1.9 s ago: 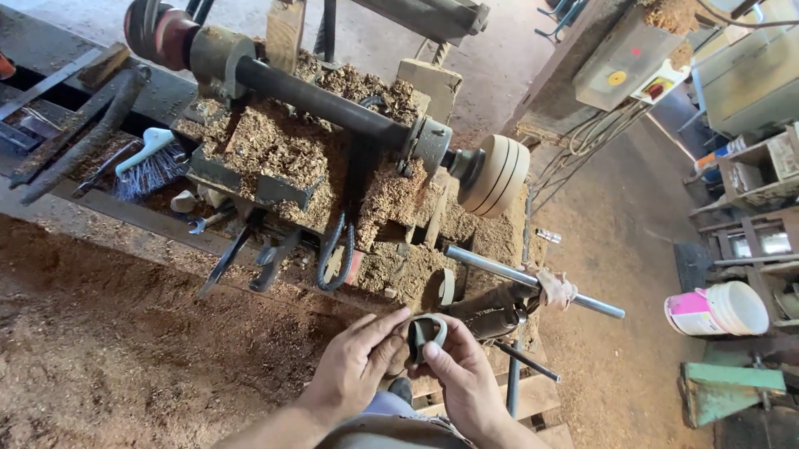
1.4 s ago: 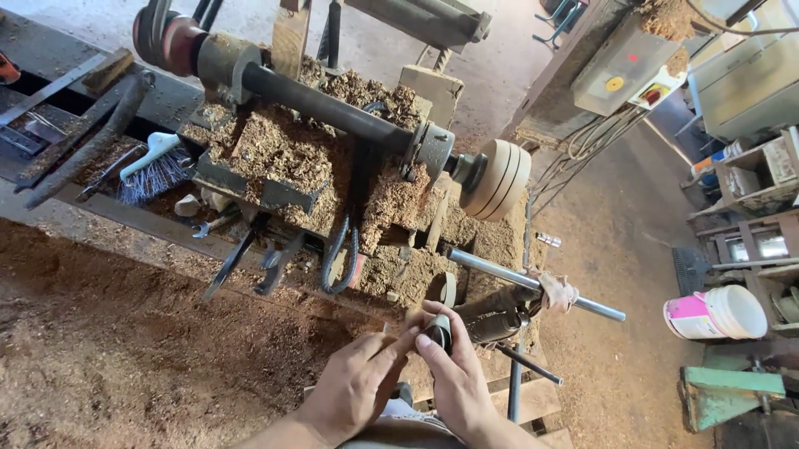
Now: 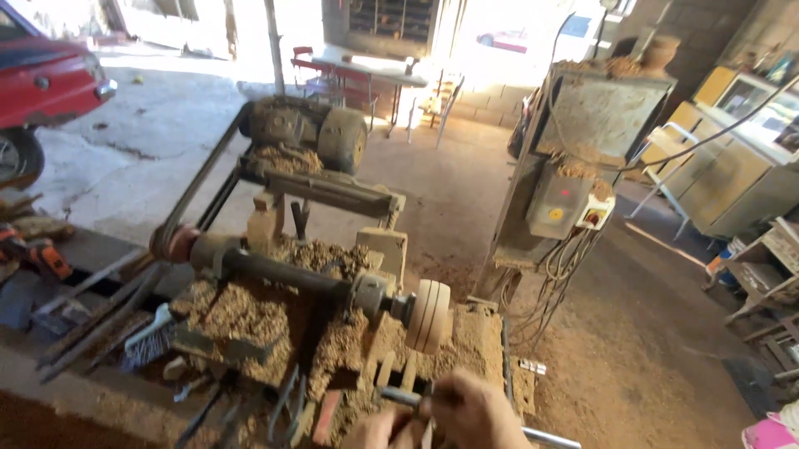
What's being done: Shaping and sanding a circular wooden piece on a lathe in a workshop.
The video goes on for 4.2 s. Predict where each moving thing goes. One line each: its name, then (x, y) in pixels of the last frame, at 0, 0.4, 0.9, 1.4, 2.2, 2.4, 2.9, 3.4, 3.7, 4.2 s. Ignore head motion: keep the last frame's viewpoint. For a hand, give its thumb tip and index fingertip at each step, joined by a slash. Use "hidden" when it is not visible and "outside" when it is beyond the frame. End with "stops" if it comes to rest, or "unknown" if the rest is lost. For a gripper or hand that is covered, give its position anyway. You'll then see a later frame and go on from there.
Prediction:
folded grey-green sandpaper strip: (427, 418) (432, 355) (432, 332) (433, 325) (419, 328) (414, 322) (410, 321) (418, 319) (427, 320) (438, 321)
left hand: (420, 417)/(425, 430) (430, 367)/(432, 383) (427, 341)/(432, 364) (431, 343)/(433, 365) (416, 335)/(422, 358) (416, 334)/(423, 355) (412, 333)/(420, 349) (422, 335)/(426, 354) (427, 338)/(430, 357) (437, 339)/(434, 356)
right hand: (429, 410)/(428, 402) (440, 347)/(446, 339) (437, 324)/(443, 313) (435, 318)/(450, 289) (416, 313)/(431, 276) (411, 314)/(426, 274) (407, 312)/(423, 272) (418, 311)/(438, 272) (424, 311)/(444, 271) (438, 313)/(453, 274)

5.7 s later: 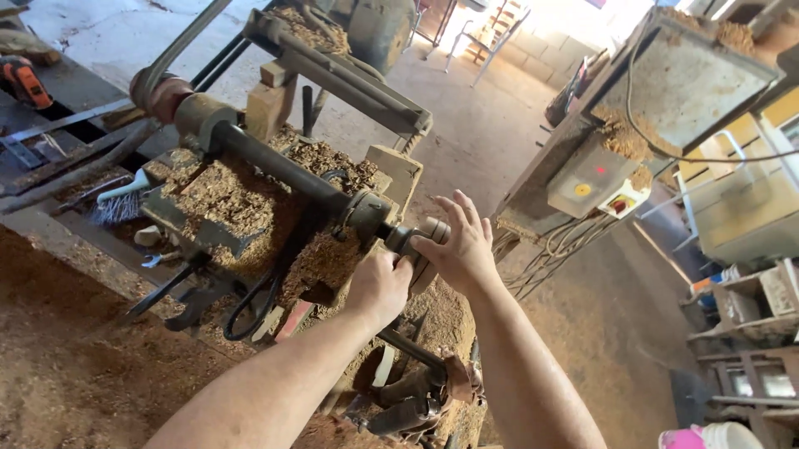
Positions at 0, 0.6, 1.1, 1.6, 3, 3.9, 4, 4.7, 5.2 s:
folded grey-green sandpaper strip: (409, 248) (427, 270) (450, 281) (446, 281) (448, 280) (445, 270) (443, 268) stops
left hand: (410, 271)/(406, 287) (422, 289)/(418, 297) (452, 306)/(437, 324) (443, 300)/(433, 318) (444, 298)/(430, 314) (432, 286)/(426, 308) (429, 285)/(421, 303) stops
right hand: (410, 242)/(436, 197) (438, 263)/(462, 226) (463, 279)/(454, 272) (454, 280)/(451, 269) (460, 276)/(453, 274) (447, 275)/(463, 270) (446, 274)/(464, 270) (440, 273)/(459, 269) (442, 272)/(457, 270)

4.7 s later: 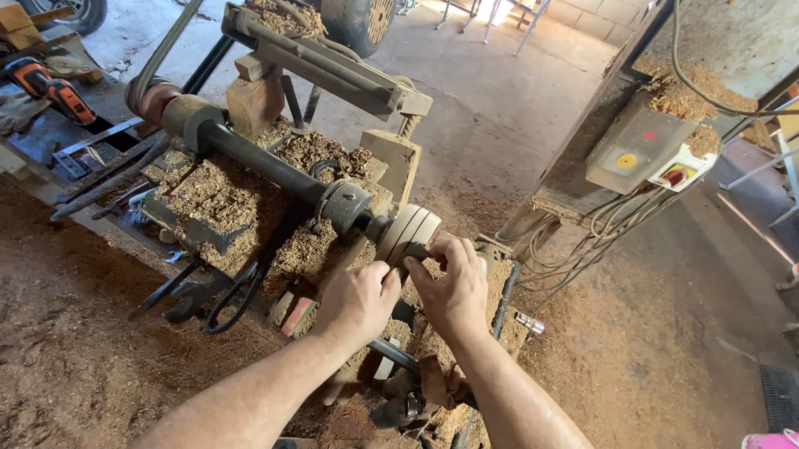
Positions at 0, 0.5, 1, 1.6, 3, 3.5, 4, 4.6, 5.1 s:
folded grey-green sandpaper strip: (409, 256) (408, 256) (411, 262) (412, 266) (419, 251) (396, 234) (373, 228) (379, 223) (413, 232)
left hand: (395, 279)/(388, 296) (392, 278)/(388, 296) (401, 283)/(391, 300) (405, 288)/(395, 307) (402, 285)/(405, 260) (375, 282)/(393, 247) (360, 271)/(373, 235) (360, 275)/(378, 228) (376, 284)/(404, 253)
right hand: (410, 263)/(431, 258) (411, 262)/(428, 260) (423, 263)/(429, 261) (421, 258)/(420, 263) (420, 248)/(432, 249) (395, 231)/(407, 226) (373, 220)/(383, 224) (384, 220)/(395, 227) (414, 230)/(423, 228)

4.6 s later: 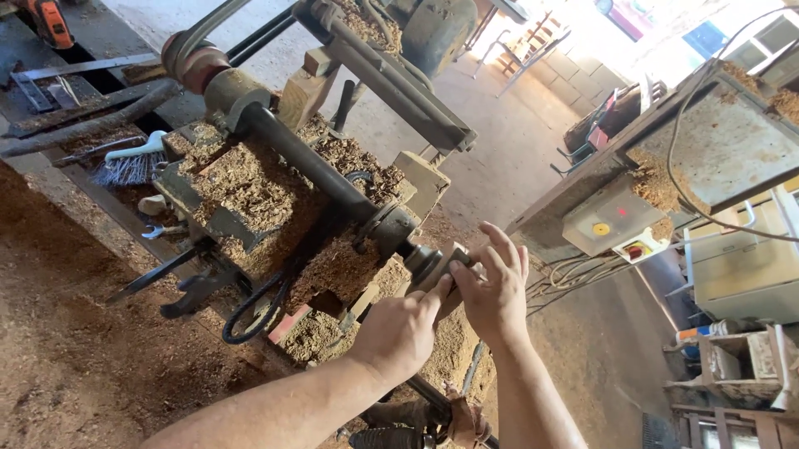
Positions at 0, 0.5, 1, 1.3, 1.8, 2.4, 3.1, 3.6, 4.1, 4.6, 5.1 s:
folded grey-green sandpaper strip: (452, 268) (481, 283) (477, 277) (462, 276) (505, 328) (485, 328) (474, 326) stops
left hand: (422, 315)/(450, 273) (433, 326)/(466, 301) (446, 319)/(478, 293) (427, 318)/(439, 317) (489, 349)/(471, 343) (478, 348)/(470, 353) (472, 342)/(465, 352) stops
right hand: (460, 267)/(464, 274) (485, 283)/(493, 282) (480, 276)/(487, 283) (472, 269)/(477, 268) (518, 328)/(518, 328) (496, 329)/(484, 330) (482, 322)/(466, 322) (482, 321)/(471, 329) (480, 318)/(469, 325) stops

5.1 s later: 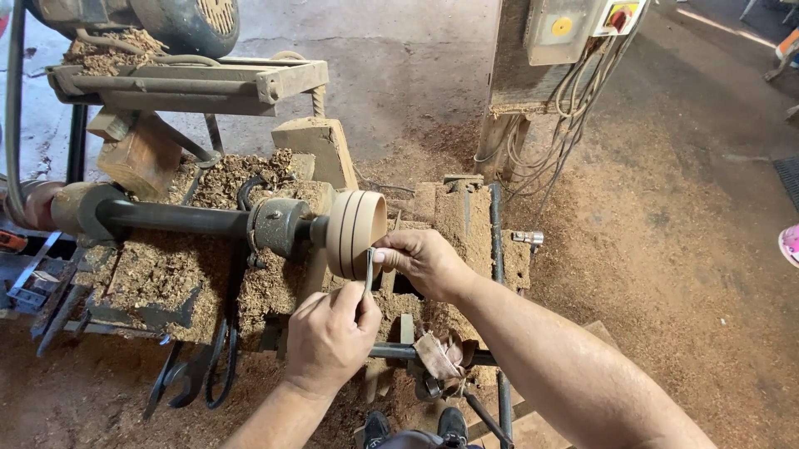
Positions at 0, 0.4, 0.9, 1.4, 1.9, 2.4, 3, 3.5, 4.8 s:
folded grey-green sandpaper strip: (370, 268) (369, 266) (369, 264) (369, 264) (369, 262) (365, 251) (353, 245) (335, 241) (383, 250)
left hand: (364, 291)/(365, 304) (366, 291)/(366, 300) (367, 290)/(366, 295) (366, 291)/(366, 297) (348, 292)/(355, 283) (330, 281)/(337, 282) (319, 281)/(322, 283) (301, 280)/(306, 281) (337, 296)/(344, 299)
right hand: (374, 257)/(372, 265) (373, 255)/(373, 264) (374, 252)/(376, 263) (373, 254)/(374, 265) (369, 258)/(381, 236) (332, 253)/(356, 199) (305, 253)/(320, 195) (277, 257)/(293, 198) (339, 265)/(367, 208)

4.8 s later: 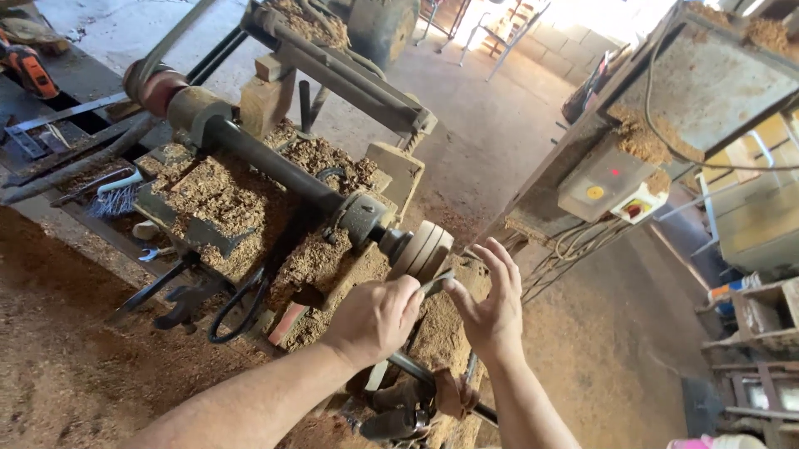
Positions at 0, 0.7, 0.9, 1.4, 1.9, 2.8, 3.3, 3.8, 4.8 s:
folded grey-green sandpaper strip: (436, 283) (304, 423) (309, 380) (334, 315) (330, 322) stops
folded pale sandpaper piece: hidden hidden hidden hidden hidden (164, 224) (164, 224) (146, 217) (131, 243)
left hand: (419, 298)/(413, 305) (293, 422)/(288, 421) (299, 392)/(302, 374) (330, 330)/(324, 308) (316, 356)/(314, 336) (137, 414)/(141, 411) (134, 248)/(120, 247) (148, 226)/(142, 221) (86, 222)/(130, 215)
right hand: (443, 276)/(475, 245) (476, 371)/(481, 369) (473, 368)/(479, 366) (471, 359)/(474, 359) (477, 356)/(481, 362) (463, 360)/(469, 366) unknown

